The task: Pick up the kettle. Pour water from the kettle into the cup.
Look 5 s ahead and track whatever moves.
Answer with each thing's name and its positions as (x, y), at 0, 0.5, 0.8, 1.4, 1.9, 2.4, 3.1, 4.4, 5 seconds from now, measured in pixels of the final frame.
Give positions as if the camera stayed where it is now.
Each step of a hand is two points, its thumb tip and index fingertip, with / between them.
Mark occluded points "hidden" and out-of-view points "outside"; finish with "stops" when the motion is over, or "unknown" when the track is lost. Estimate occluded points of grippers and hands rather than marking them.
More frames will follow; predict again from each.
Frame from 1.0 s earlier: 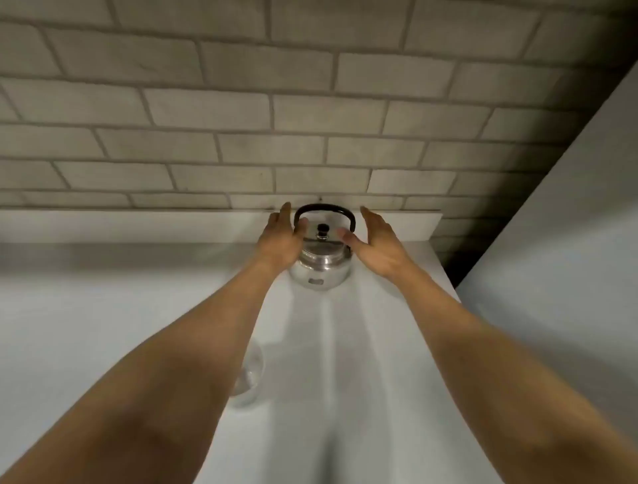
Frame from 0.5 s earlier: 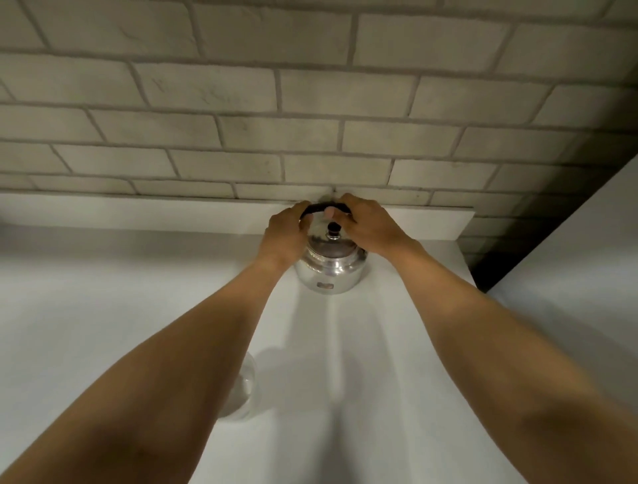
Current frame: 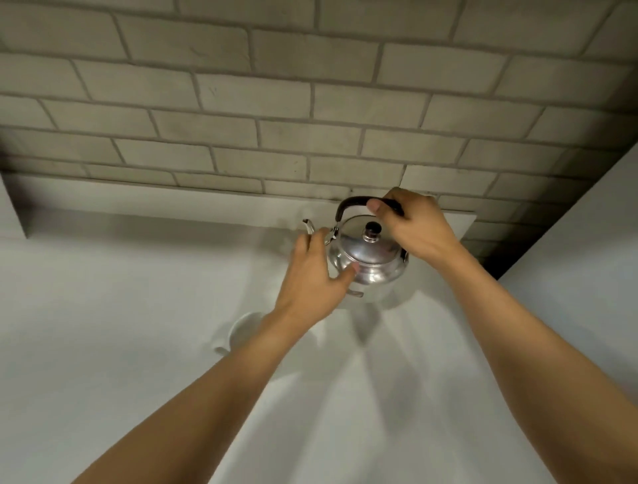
silver kettle with black handle: (367, 256) (367, 339) (364, 391) (371, 368) (363, 355) (368, 347) (373, 344) (376, 333) (372, 332)
left hand: (355, 263)/(331, 227) (356, 361)/(317, 300) (346, 396)/(314, 330) (348, 364)/(323, 317) (334, 354)/(313, 315) (337, 349)/(320, 316) (342, 350)/(327, 316) (341, 338)/(337, 313) (337, 336)/(341, 316)
right hand: (372, 200)/(384, 216) (375, 270)/(392, 293) (369, 312)/(389, 334) (334, 290)/(347, 293) (280, 287)/(285, 279) (268, 288)/(276, 284) (262, 293)/(272, 289) (255, 288)/(270, 281) (250, 289)/(268, 284)

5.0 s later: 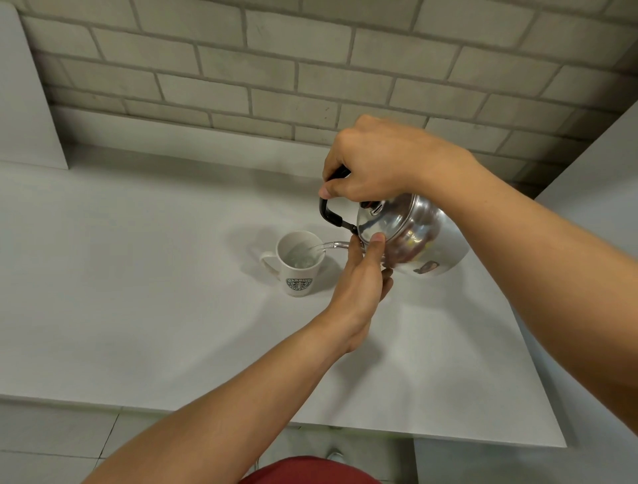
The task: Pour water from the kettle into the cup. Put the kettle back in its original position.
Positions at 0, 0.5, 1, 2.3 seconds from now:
silver kettle with black handle: (411, 229) (406, 229) (405, 258) (385, 184)
left hand: (381, 234)/(380, 225) (377, 237)/(372, 229) (382, 257)/(366, 235) (363, 144)/(362, 143)
right hand: (317, 186)/(327, 188) (315, 187)/(325, 189) (379, 190)/(378, 189) (421, 155)/(418, 158)

